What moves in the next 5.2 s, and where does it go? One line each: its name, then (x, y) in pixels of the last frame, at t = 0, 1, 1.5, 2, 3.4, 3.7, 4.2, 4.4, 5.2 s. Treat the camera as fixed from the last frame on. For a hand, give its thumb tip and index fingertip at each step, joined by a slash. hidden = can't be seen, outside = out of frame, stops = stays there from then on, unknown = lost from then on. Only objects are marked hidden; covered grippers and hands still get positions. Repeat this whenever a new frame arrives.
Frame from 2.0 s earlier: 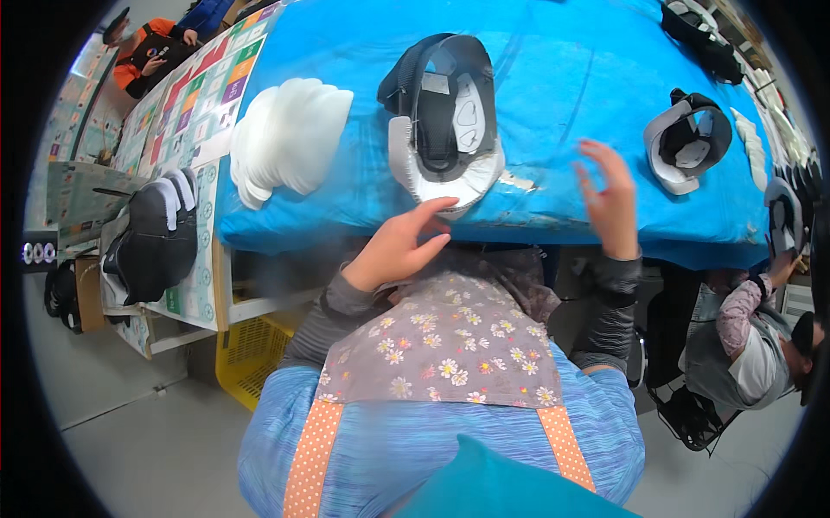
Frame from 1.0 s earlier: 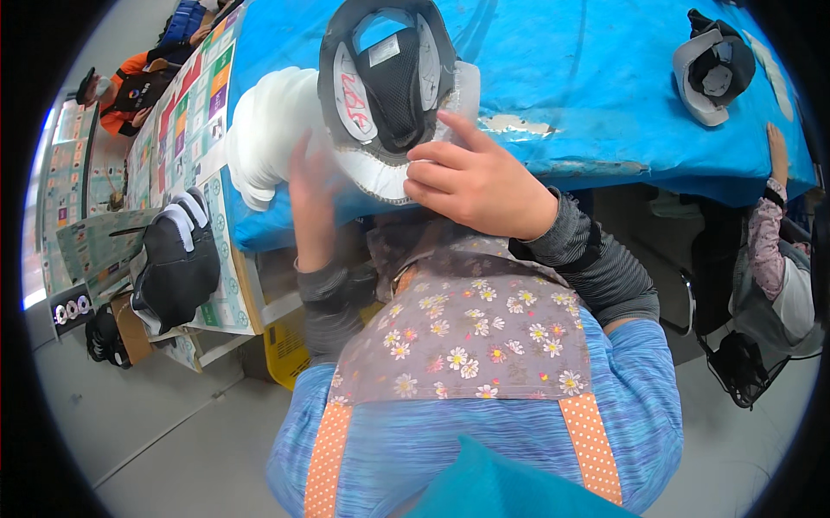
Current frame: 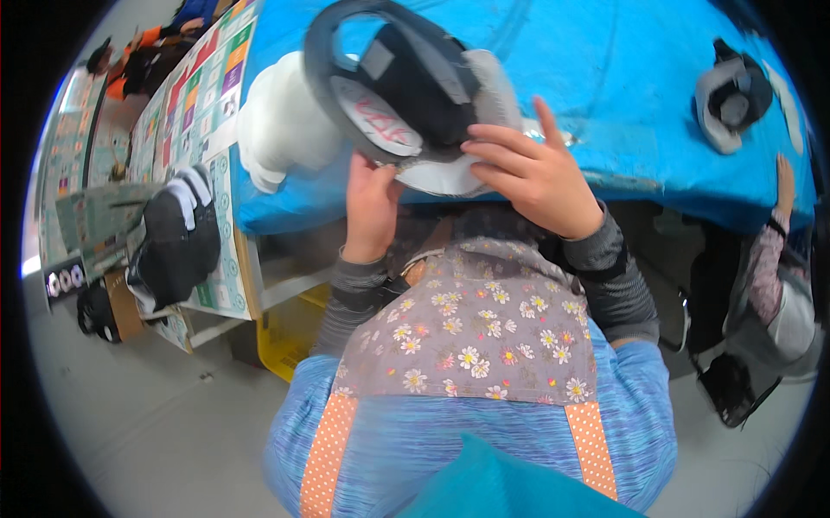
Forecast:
black and grey shoe upper: (412, 97) (475, 82) (467, 64) (467, 64) (467, 64) (506, 101) (512, 164) (508, 173) (512, 180)
white heel stiffener insert: hidden (314, 96) (428, 134) (449, 118) (537, 77) (532, 83) (446, 99) (428, 102) (429, 108)
left hand: (389, 165)/(381, 129) (300, 118)/(289, 119) (327, 135)/(361, 104) (369, 134)/(392, 120) outside (432, 4)/(453, 2) (400, 86)/(422, 56) (400, 90)/(432, 72) (403, 105)/(426, 76)
right hand: (499, 174)/(491, 171) (582, 160)/(552, 137) (505, 140)/(496, 126) (525, 130)/(504, 130) (537, 101)/(572, 81) (515, 126)/(567, 95) (452, 171)/(505, 112) (432, 167)/(486, 113) (431, 175)/(489, 124)

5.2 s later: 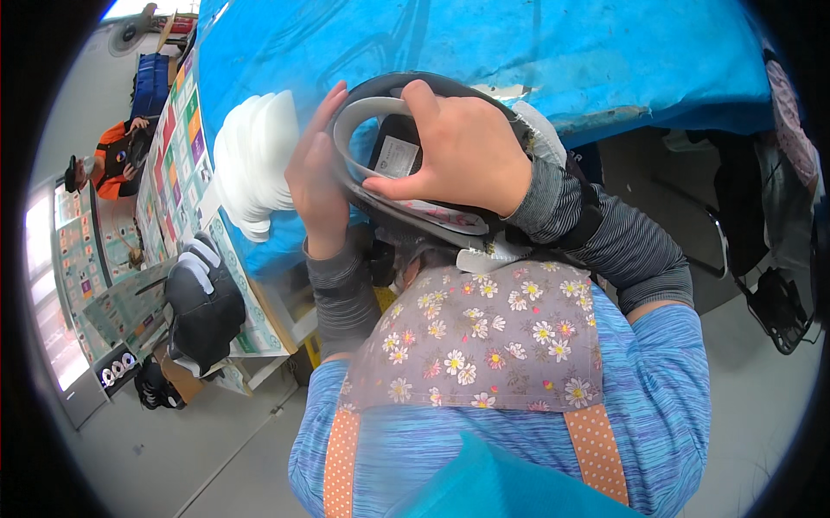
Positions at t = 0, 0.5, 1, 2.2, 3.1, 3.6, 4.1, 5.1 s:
black and grey shoe upper: (438, 175) (440, 179) (441, 181) (447, 188) (440, 199) (425, 190) (395, 213) (402, 217)
white heel stiffener insert: (348, 126) (344, 129) (344, 129) (354, 134) (351, 101) (350, 83) (352, 96) (369, 74)
left hand: (317, 137)/(338, 91) (315, 139)/(337, 92) (315, 140)/(337, 93) (344, 117)/(331, 118) (363, 111)/(353, 105) (359, 141)/(316, 77) (326, 140)/(347, 87) (348, 106)/(333, 84)
right hand: (378, 189)/(417, 113) (373, 191)/(410, 114) (371, 192)/(409, 117) (369, 199)/(396, 122) (381, 90)/(388, 76) (395, 60)/(397, 51) (415, 75)/(406, 65) (405, 57)/(417, 52)

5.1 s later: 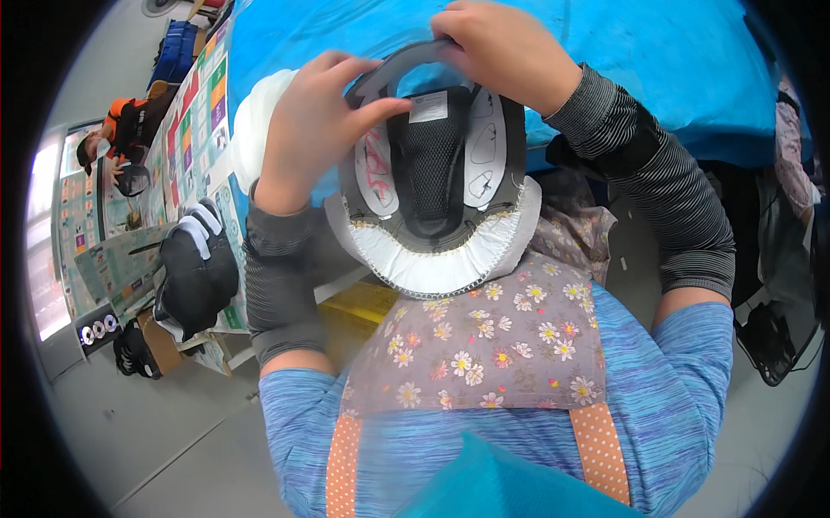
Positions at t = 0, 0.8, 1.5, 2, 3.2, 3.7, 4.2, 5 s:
black and grey shoe upper: (432, 175) (434, 175) (437, 174) (447, 168) (428, 173) (426, 171) (419, 159) (421, 156)
white heel stiffener insert: (409, 58) (416, 60) (422, 61) hidden (394, 68) (407, 62) (425, 63) (428, 61)
left hand: (385, 84)/(374, 62) (404, 58)/(401, 51) (380, 84)/(375, 77) (378, 96)/(375, 86) (358, 100)/(354, 92) stops
right hand: (444, 49)/(455, 46) (440, 53)/(436, 45) (476, 68)/(475, 64) (494, 82)/(494, 76) (530, 120)/(528, 95) (581, 132)/(547, 80) (707, 81)/(704, 63) (791, 127)/(750, 81)

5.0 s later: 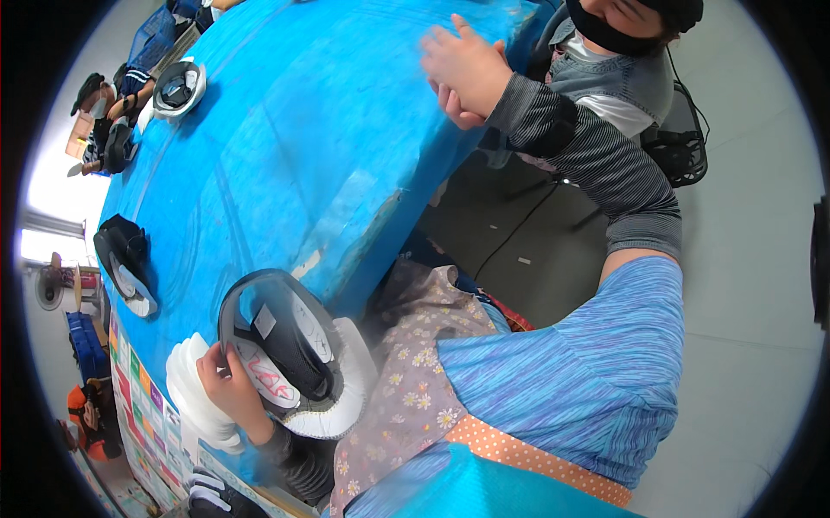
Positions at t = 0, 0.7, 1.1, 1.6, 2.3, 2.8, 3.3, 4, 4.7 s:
black and grey shoe upper: (293, 352) (295, 353) (291, 352) (278, 373) (273, 377) (279, 377) (281, 372) (290, 361) (285, 368)
left hand: (227, 348)/(220, 343) (227, 349)/(220, 345) (228, 347)/(222, 345) (238, 347)/(228, 344) (232, 329)/(222, 328) (230, 313)/(224, 320) (235, 324)/(227, 326) (230, 336)/(225, 337) (238, 330)/(225, 329)
right hand: (490, 40)/(429, 63) (460, 72)/(451, 53) (414, 91)/(409, 88) (273, 303)/(265, 282) (263, 274)/(257, 272) (241, 289)/(239, 287) (242, 267)/(244, 256) unknown

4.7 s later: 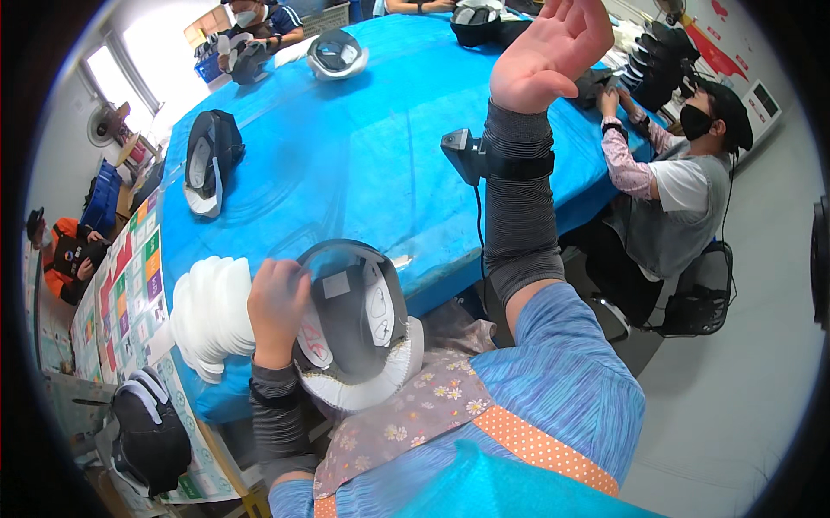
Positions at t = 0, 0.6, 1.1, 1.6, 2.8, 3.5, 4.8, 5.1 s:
black and grey shoe upper: (355, 324) (345, 319) (345, 319) (345, 319) (345, 319) (330, 320) (348, 315) (347, 317)
white heel stiffener insert: (331, 253) hidden hidden hidden (330, 241) (320, 242) (329, 236) (331, 245)
left hand: (306, 276)/(294, 268) (422, 51)/(456, 40) (428, 43)/(459, 31) (424, 40)/(456, 29) (282, 341)/(286, 331) (269, 304)/(267, 285) (311, 263)/(292, 252) (313, 269)/(305, 251)

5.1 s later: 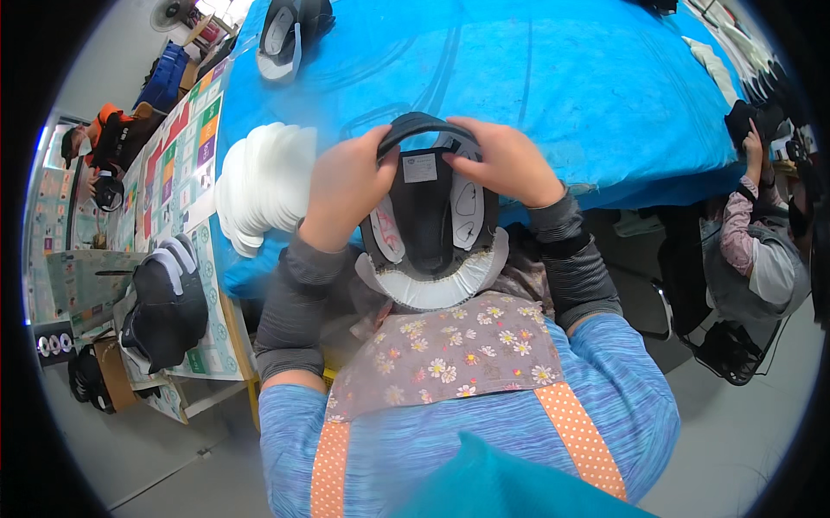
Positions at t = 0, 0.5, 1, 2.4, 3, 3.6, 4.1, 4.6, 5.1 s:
black and grey shoe upper: (428, 214) (424, 218) (422, 222) (172, 266) (171, 320) (126, 335) (143, 323) (126, 308) (123, 297)
left hand: (397, 151)/(391, 130) (406, 132)/(405, 128) (403, 152)/(396, 153) (129, 254)/(131, 235) (156, 321)/(149, 304) (102, 394)/(90, 413) (179, 359)/(170, 352) (120, 340)/(115, 331) (109, 322)/(115, 325)
right hand: (451, 152)/(450, 125) (445, 130)/(437, 123) (473, 139)/(481, 132) (184, 207)/(183, 182) (234, 163)/(232, 184) (82, 329)/(57, 336) (124, 348)/(122, 361) (118, 325)/(108, 295) (114, 312)/(113, 280)

